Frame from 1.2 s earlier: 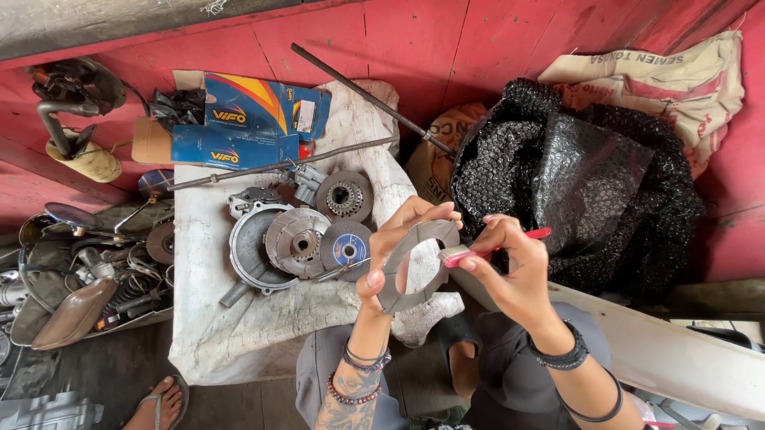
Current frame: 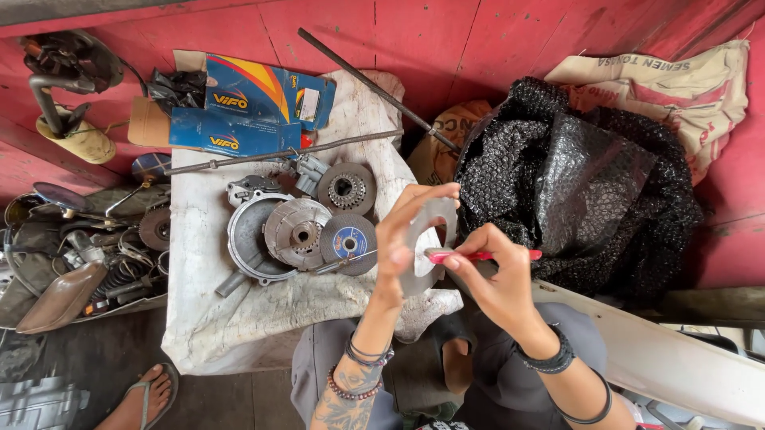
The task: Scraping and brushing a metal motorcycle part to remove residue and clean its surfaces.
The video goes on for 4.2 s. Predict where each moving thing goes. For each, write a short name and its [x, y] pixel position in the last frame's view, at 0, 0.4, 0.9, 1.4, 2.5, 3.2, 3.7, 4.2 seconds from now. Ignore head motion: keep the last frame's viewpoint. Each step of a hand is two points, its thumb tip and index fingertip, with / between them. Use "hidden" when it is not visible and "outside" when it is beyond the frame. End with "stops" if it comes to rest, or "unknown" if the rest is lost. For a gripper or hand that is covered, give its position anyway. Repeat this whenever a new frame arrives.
grooved metal ring plate: [428, 247] [390, 237] [390, 231] [386, 231] [428, 245] [459, 269] [489, 302] [479, 328]
pink toothbrush: [482, 256] [498, 243] [474, 270] [689, 395] [507, 251] [539, 277] [558, 283] [583, 283]
left hand: [394, 278]/[454, 191] [335, 229]/[403, 177] [330, 226]/[401, 171] [329, 218]/[398, 167] [384, 233]/[458, 184] [404, 248]/[484, 208] [448, 284]/[520, 245] [441, 296]/[516, 278]
right hand: [449, 256]/[463, 251] [474, 233]/[482, 239] [431, 271]/[444, 271] [656, 366]/[686, 413] [476, 243]/[486, 252] [495, 269]/[510, 276] [526, 271]/[532, 282] [526, 298]/[546, 281]

